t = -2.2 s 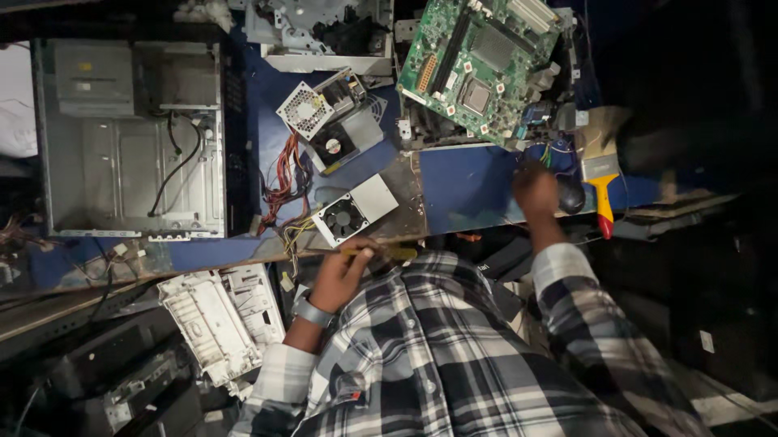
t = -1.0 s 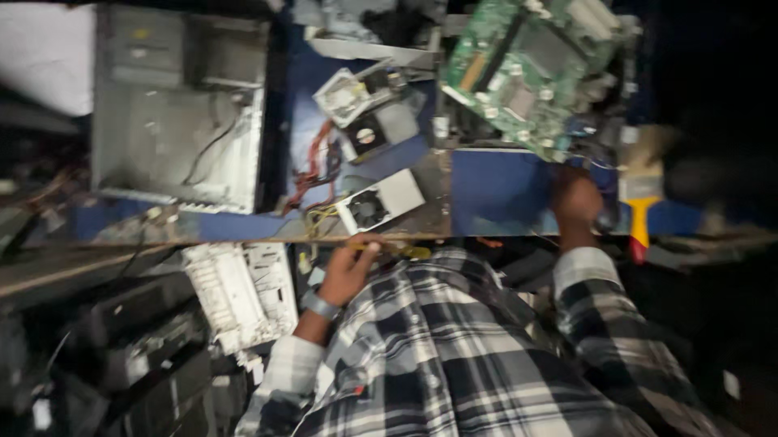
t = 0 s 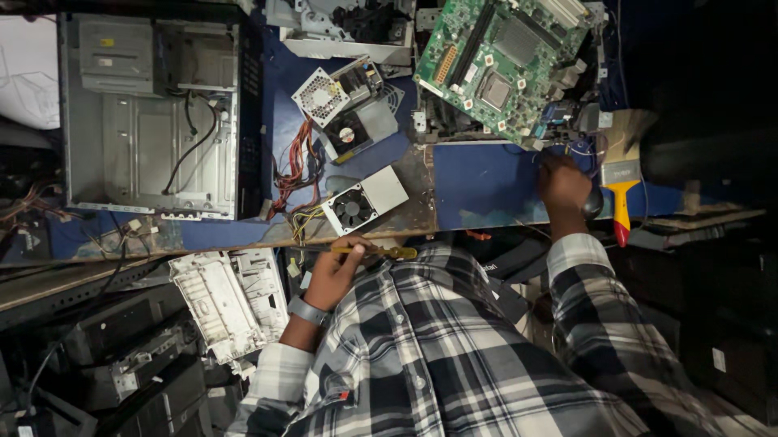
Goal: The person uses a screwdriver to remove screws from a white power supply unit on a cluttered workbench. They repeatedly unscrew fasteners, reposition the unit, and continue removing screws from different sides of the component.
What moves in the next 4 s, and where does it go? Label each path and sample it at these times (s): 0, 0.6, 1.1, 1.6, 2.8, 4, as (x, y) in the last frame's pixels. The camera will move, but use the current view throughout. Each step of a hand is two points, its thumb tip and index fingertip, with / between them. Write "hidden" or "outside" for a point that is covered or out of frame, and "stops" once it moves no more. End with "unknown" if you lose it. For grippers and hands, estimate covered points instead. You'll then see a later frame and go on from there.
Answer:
long yellow screwdriver: (363, 251) (366, 243) (390, 246) (381, 246) (440, 243) (421, 262)
left hand: (360, 247)/(370, 249) (374, 237)/(387, 230) (414, 243)/(420, 227) (404, 245)/(408, 243) (298, 215)/(300, 206) (348, 216)/(352, 206)
right hand: (534, 152)/(537, 143) (478, 163)/(476, 165) (412, 234)/(401, 234) (404, 240)/(398, 242) (462, 286)/(457, 261) (457, 300)/(453, 284)

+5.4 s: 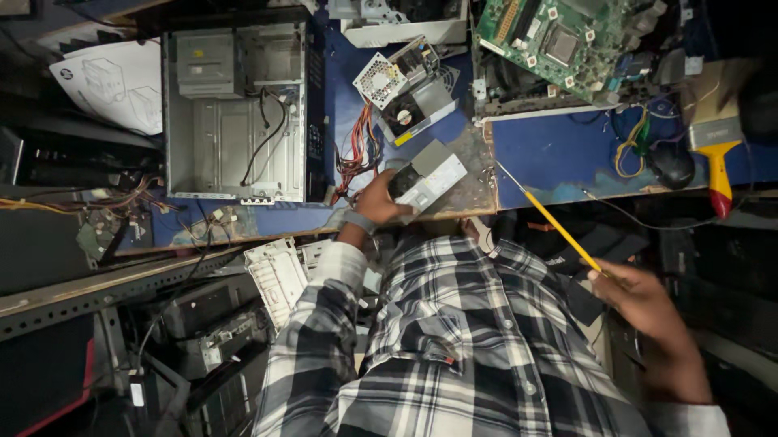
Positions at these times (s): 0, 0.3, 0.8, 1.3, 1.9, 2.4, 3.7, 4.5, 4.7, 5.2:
long yellow screwdriver: (562, 231) (563, 220) (564, 203) (565, 185) (572, 173) (573, 170) (527, 130) stops
white power supply unit with black fan: (427, 178) (426, 181) (434, 177) (438, 174) (445, 172) stops
left hand: (420, 211)/(407, 165) (421, 203)/(417, 173) (434, 189)/(425, 170) (434, 183)/(429, 153) (441, 189)/(437, 156) (443, 187)/(439, 158) (454, 187)/(446, 151) (451, 177)/(445, 147) stops
right hand: (590, 278)/(584, 258) (596, 270)/(594, 249) (607, 252)/(610, 232) (616, 222)/(618, 196) (628, 205)/(633, 181) (633, 200)/(631, 177) (565, 129)/(604, 123) (557, 120)/(617, 112) (576, 119)/(613, 105) (569, 99)/(623, 96)

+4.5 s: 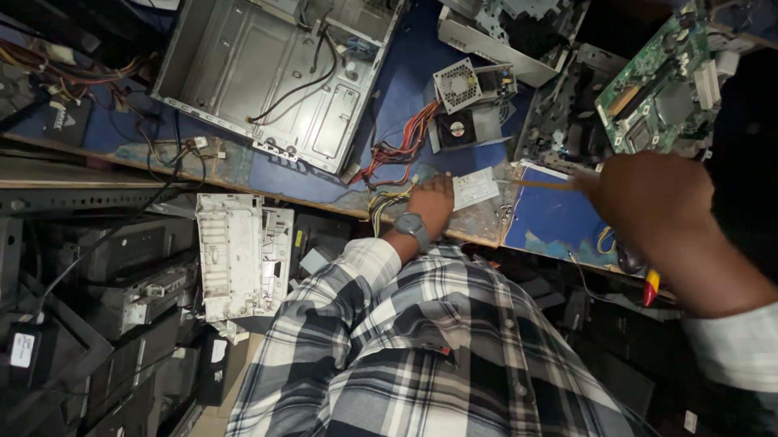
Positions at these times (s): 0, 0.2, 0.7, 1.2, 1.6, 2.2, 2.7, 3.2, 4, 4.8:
long yellow screwdriver: (550, 185) (550, 181) (551, 181) (553, 183) (551, 179) (555, 186) (464, 202) (404, 217) (378, 241) (376, 248)
left hand: (444, 195)/(450, 165) (444, 197)/(449, 166) (444, 195)/(450, 164) (444, 191)/(449, 163) (446, 188)/(450, 162) (449, 181)/(452, 154) (466, 213)/(481, 199) (412, 224)/(421, 223) (393, 247)/(401, 243) (394, 254)/(401, 247)
right hand: (580, 190)/(627, 203) (596, 195)/(625, 196) (595, 177)/(636, 192) (597, 186)/(624, 200) (597, 196)/(621, 193) (595, 201)/(620, 198) (504, 255)/(500, 245) (479, 238)/(482, 232) (574, 203)/(576, 207) (577, 211)/(572, 201)

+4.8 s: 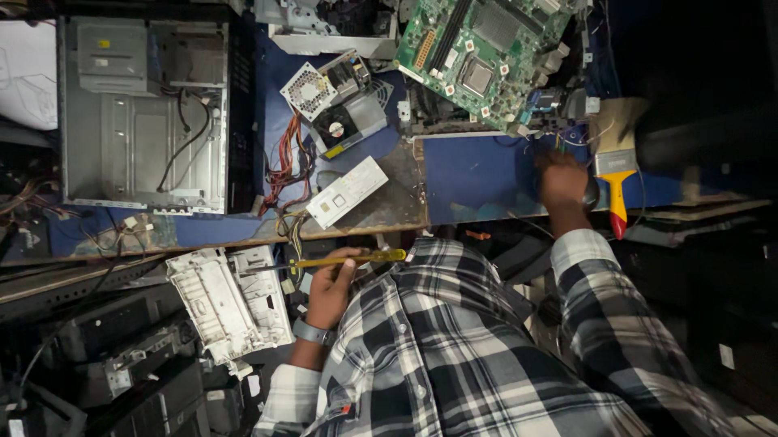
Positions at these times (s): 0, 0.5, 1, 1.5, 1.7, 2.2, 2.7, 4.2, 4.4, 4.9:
long yellow screwdriver: (333, 261) (336, 260) (385, 244) (396, 244) (393, 240) (396, 221) (422, 212) (429, 210) (434, 213) (441, 216)
left hand: (352, 261)/(359, 252) (354, 261)/(363, 253) (398, 245)/(398, 229) (419, 240)/(421, 230) (422, 239)/(421, 230) (353, 215)/(356, 213) (308, 207)/(307, 198) (328, 210)/(326, 202) (332, 212)/(327, 201) (351, 208)/(348, 214)
right hand: (537, 156)/(529, 147) (537, 159)/(530, 147) (450, 182)/(445, 182) (419, 234)/(412, 236) (415, 234)/(412, 231) (427, 237)/(425, 235) (458, 233)/(459, 230) (470, 230)/(477, 231) (475, 230)/(477, 230) (489, 232)/(496, 232)

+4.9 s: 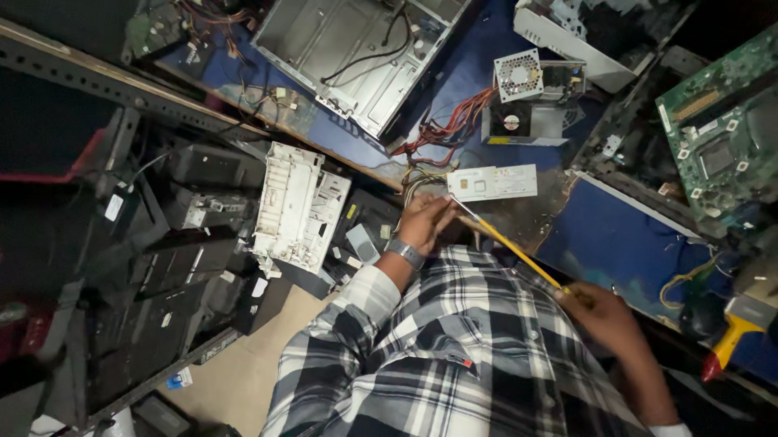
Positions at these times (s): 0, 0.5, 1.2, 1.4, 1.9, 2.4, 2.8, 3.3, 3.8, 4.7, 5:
long yellow screwdriver: (518, 251) (531, 261) (532, 238) (533, 233) (525, 218) (521, 214) (520, 215) (528, 218) (518, 215) (511, 213) (517, 212)
white power supply unit with black fan: (492, 183) (492, 183) (492, 183) (492, 183) (492, 183) (495, 183) (501, 187) (504, 189) (508, 192) stops
left hand: (447, 194)/(440, 196) (462, 205)/(464, 198) (467, 204)/(464, 194) (472, 204)/(469, 196) (476, 208)/(479, 200) (492, 223)/(490, 178) (494, 224)/(493, 185) (493, 226)/(493, 191) stops
right hand: (556, 294)/(559, 296) (562, 307)/(581, 304) (573, 287)/(600, 286) (585, 285)/(604, 281) (570, 254)/(600, 264) (580, 237)/(587, 234) (557, 248)/(589, 252) (560, 253)/(599, 227) (556, 246)/(582, 235) (557, 240)/(566, 235) (552, 227)/(588, 249)

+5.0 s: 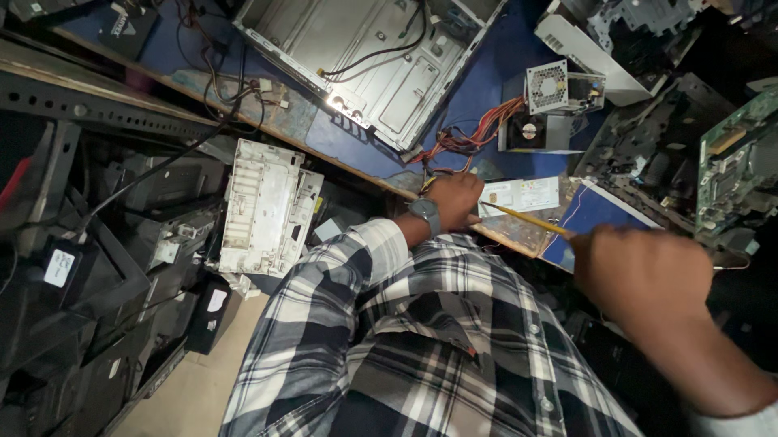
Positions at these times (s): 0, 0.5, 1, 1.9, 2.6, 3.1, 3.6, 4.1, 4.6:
long yellow screwdriver: (540, 223) (538, 224) (538, 229) (583, 252) (530, 258) (509, 238) (451, 213) (351, 220) (341, 200)
white power supply unit with black fan: (515, 197) (514, 197) (515, 197) (510, 198) (489, 200) (495, 201) (511, 205) stops
perforated metal fan grille cover: (547, 86) (547, 86) (547, 86) (547, 86) (547, 86) (547, 86) (547, 86) (547, 86) (545, 111)
left hand: (478, 221)/(478, 189) (478, 220)/(478, 187) (480, 220)/(479, 185) (468, 220)/(469, 182) (441, 218)/(465, 180) (451, 203)/(479, 169) (460, 218)/(463, 208) (361, 226)/(362, 212) (365, 207)/(363, 200)
right hand: (578, 240)/(611, 260) (592, 261)/(591, 255) (585, 263)/(594, 256) (622, 301)/(651, 305) (521, 292)/(517, 313) (511, 278)/(511, 282) (464, 259)/(473, 249) (512, 90)/(505, 85) (524, 103)/(534, 93)

